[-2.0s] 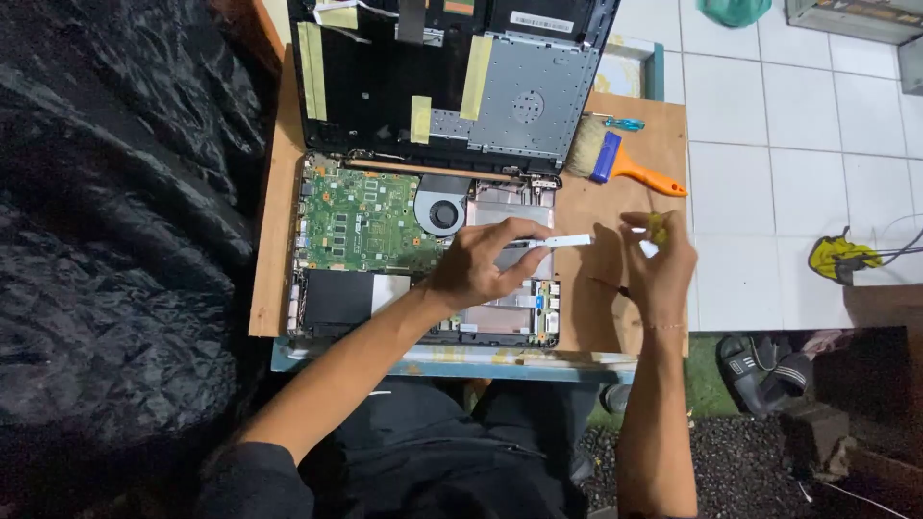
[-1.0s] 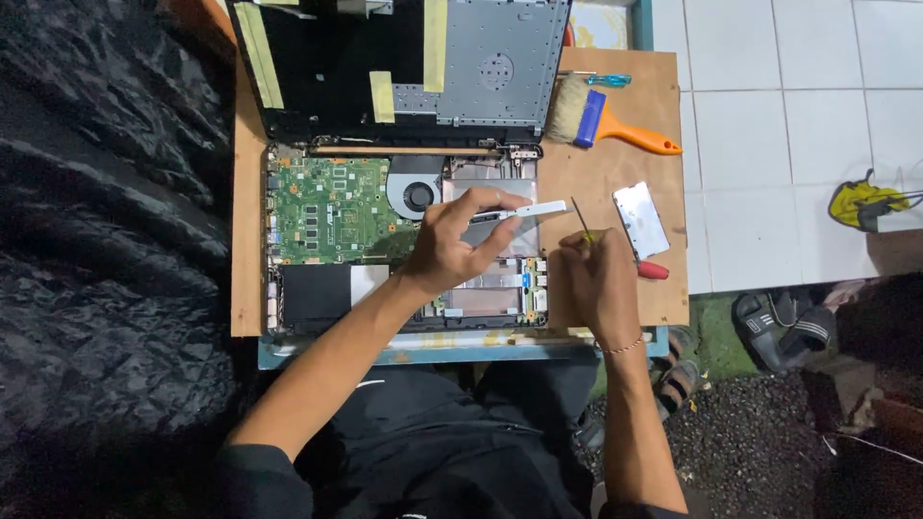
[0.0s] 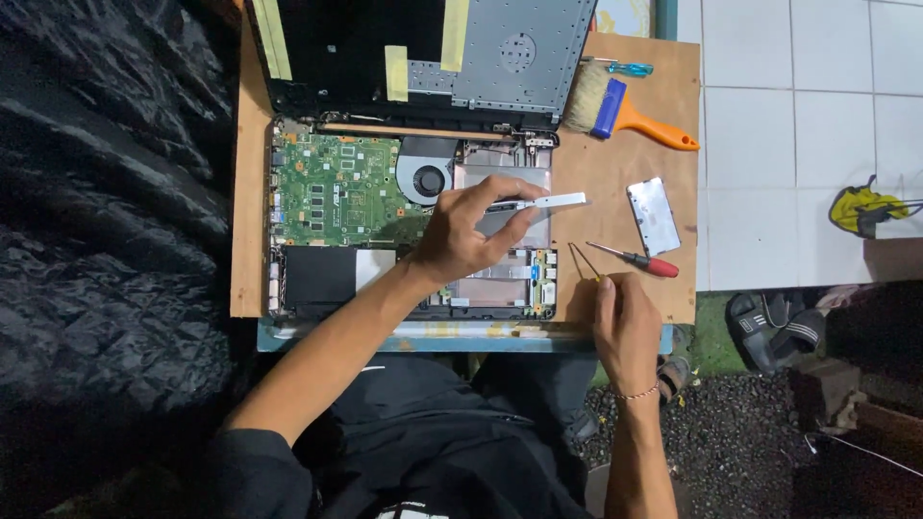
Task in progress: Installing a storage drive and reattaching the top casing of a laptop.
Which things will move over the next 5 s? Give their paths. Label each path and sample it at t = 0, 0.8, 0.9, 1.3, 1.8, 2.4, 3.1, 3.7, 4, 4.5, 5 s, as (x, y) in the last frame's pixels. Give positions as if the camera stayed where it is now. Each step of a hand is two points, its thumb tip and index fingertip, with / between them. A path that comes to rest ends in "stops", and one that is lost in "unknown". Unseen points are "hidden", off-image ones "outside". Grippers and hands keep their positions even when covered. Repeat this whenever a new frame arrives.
yellow-handled screwdriver: (598, 275) (596, 240) (596, 238) (594, 236) (593, 235) (594, 233) (595, 235) (597, 212) (573, 191) (564, 185) (556, 189)
right hand: (609, 281)/(599, 290) (615, 248)/(605, 251) (612, 245)/(603, 250) (605, 242)/(601, 245) (604, 242)/(602, 244) (608, 240)/(604, 238) (611, 239)/(604, 238) (605, 233)/(619, 218) (583, 182)/(605, 184) (574, 173)/(571, 175) (580, 167)/(558, 171)

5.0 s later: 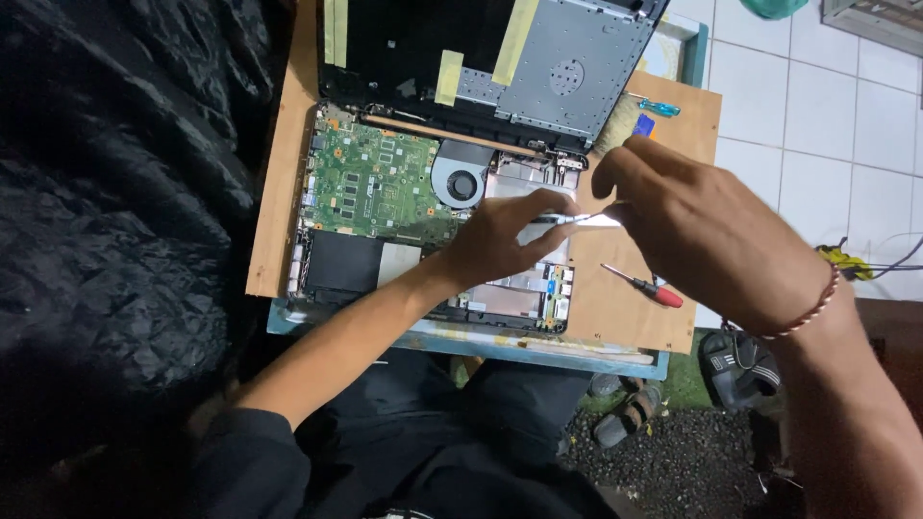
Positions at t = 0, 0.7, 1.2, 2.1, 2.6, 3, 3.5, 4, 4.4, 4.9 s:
right hand: (632, 193)/(611, 194) (629, 199)/(620, 173) (628, 202)/(594, 203) (601, 184)/(634, 175) (598, 194)/(615, 171) (609, 188)/(622, 175) (603, 185)/(617, 156) (626, 184)/(626, 182) (617, 183)/(625, 175) (613, 186)/(627, 176)

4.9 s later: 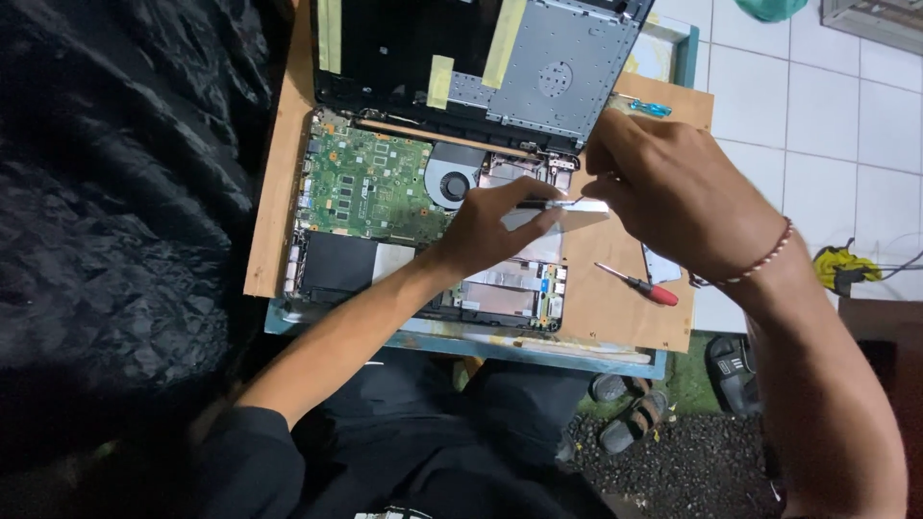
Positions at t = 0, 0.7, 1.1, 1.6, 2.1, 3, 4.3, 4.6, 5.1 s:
silver optical drive: (564, 211) (554, 196) (506, 141) (514, 140) (549, 199) (539, 209) (543, 205) stops
yellow-handled screwdriver: (583, 198) (664, 174) (656, 216) (532, 192) (654, 231) (589, 180) (593, 162) (583, 186) (592, 196)
left hand: (554, 216)/(557, 197) (548, 193)/(552, 163) (472, 127)/(440, 97) (486, 139)/(479, 109) (544, 195)/(557, 179) (524, 189)/(553, 169) (538, 181)/(541, 174) (534, 180)/(536, 177) (528, 181)/(535, 175)
right hand: (597, 179)/(608, 169) (630, 183)/(637, 155) (646, 226)/(634, 189) (513, 218)/(513, 212) (632, 248)/(627, 248) (558, 180)/(556, 174) (592, 182)/(610, 150) (606, 190)/(598, 184) (600, 192)/(592, 185)

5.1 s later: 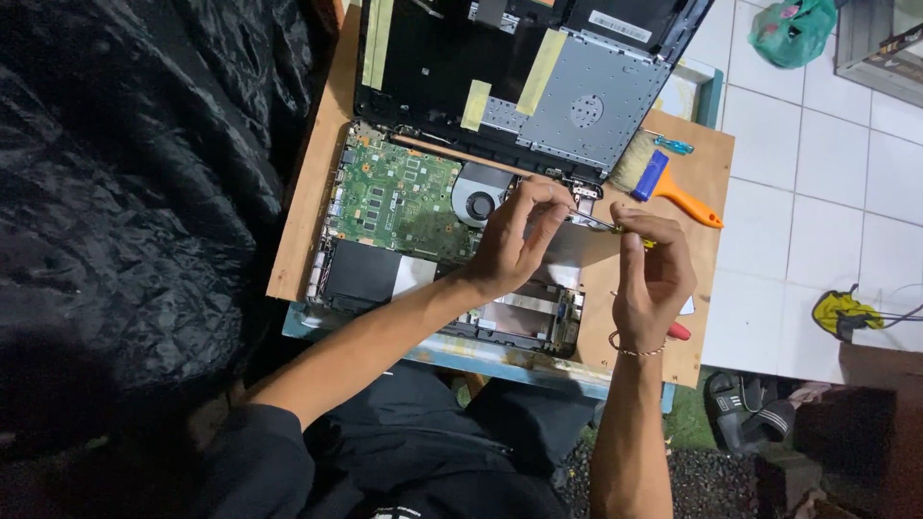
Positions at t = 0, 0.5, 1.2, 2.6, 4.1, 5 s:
silver optical drive: (578, 238) (579, 239) (578, 241) (582, 254) (562, 270) (558, 265)
yellow-handled screwdriver: (623, 231) (619, 229) (646, 232) (646, 255) (596, 267) (591, 260)
left hand: (561, 211)/(569, 206) (565, 215)/(574, 205) (587, 242)/(581, 217) (592, 257)/(588, 245) (582, 270)/(580, 261) (582, 269)/(578, 257)
right hand: (631, 227)/(624, 220) (629, 228)/(626, 225) (655, 232)/(654, 228) (665, 258)/(653, 251) (645, 305)/(604, 281) (598, 274)/(620, 250)

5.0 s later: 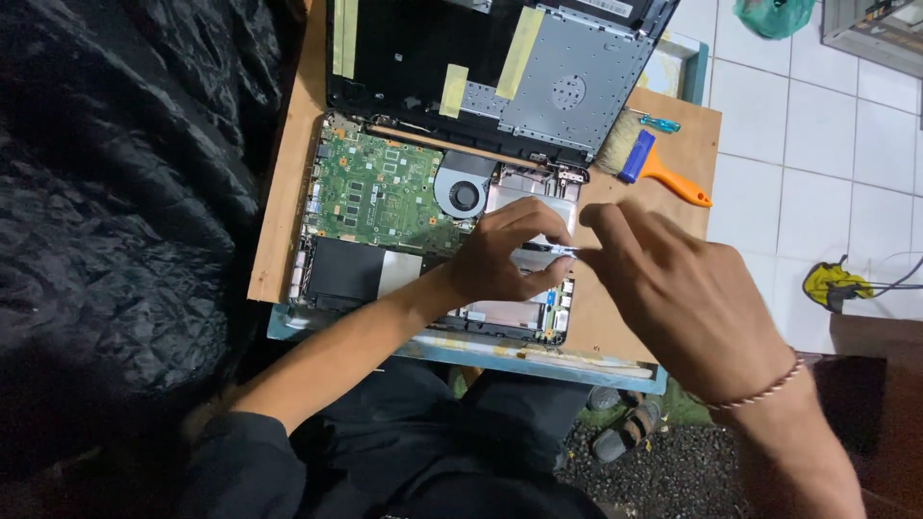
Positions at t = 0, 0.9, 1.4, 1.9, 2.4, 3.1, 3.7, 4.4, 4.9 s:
silver optical drive: (542, 255) (555, 249) (552, 247) (551, 247) (557, 246) (560, 245) (556, 245) (556, 245) (568, 237)
yellow-handled screwdriver: (575, 249) (604, 239) (602, 239) (582, 241) (590, 237) (607, 234) (600, 235) (603, 241) (736, 237)
left hand: (567, 258)/(563, 246) (568, 252)/(562, 242) (568, 251)/(566, 241) (568, 249)/(566, 239) (569, 249)/(564, 237) (568, 249)/(563, 236) (570, 249)/(567, 232) (569, 249)/(567, 236) (573, 243)/(576, 222)
right hand: (583, 263)/(604, 238) (608, 246)/(607, 228) (609, 243)/(606, 234) (589, 234)/(600, 223) (594, 229)/(618, 202) (620, 243)/(608, 225) (607, 242)/(603, 226) (611, 244)/(600, 231) (731, 228)/(743, 221)

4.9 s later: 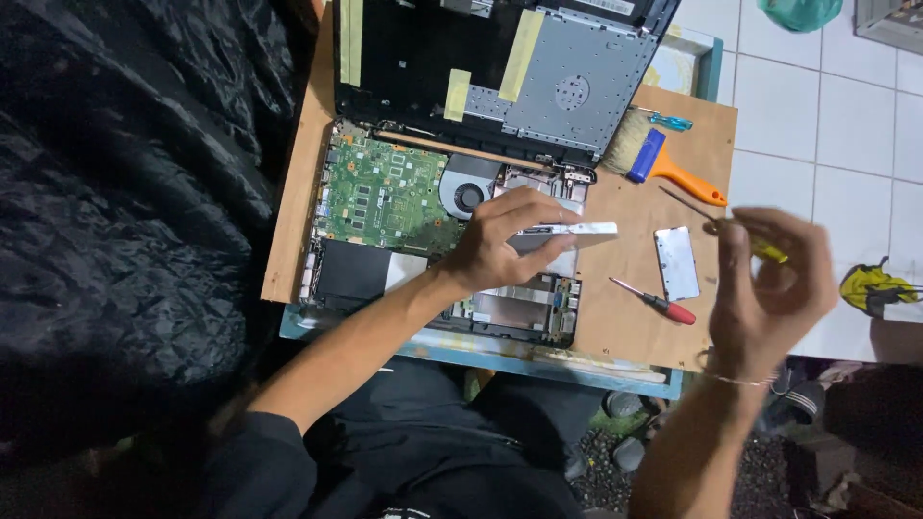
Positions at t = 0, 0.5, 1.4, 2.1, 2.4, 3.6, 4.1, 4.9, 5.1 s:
silver optical drive: (565, 235) (567, 217) (588, 232) (584, 232) (604, 230) (590, 230) (593, 229) (593, 226) (600, 227)
yellow-handled screwdriver: (736, 232) (652, 260) (631, 230) (634, 224) (653, 218) (637, 221) stops
left hand: (571, 241)/(573, 219) (554, 189)/(547, 179) (515, 149)/(526, 140) (495, 178)/(498, 164) (494, 176)/(495, 166) (494, 173)/(496, 165) (494, 178)/(496, 165) (497, 188)/(496, 165) (496, 187)/(495, 164)
right hand: (729, 222)/(742, 216) (638, 278)/(655, 252) (637, 227)/(646, 214) (625, 219)/(638, 211) (653, 217)/(660, 206) (599, 215)/(646, 217) (602, 213)/(649, 217) (567, 227)/(641, 222) (576, 230)/(648, 224)

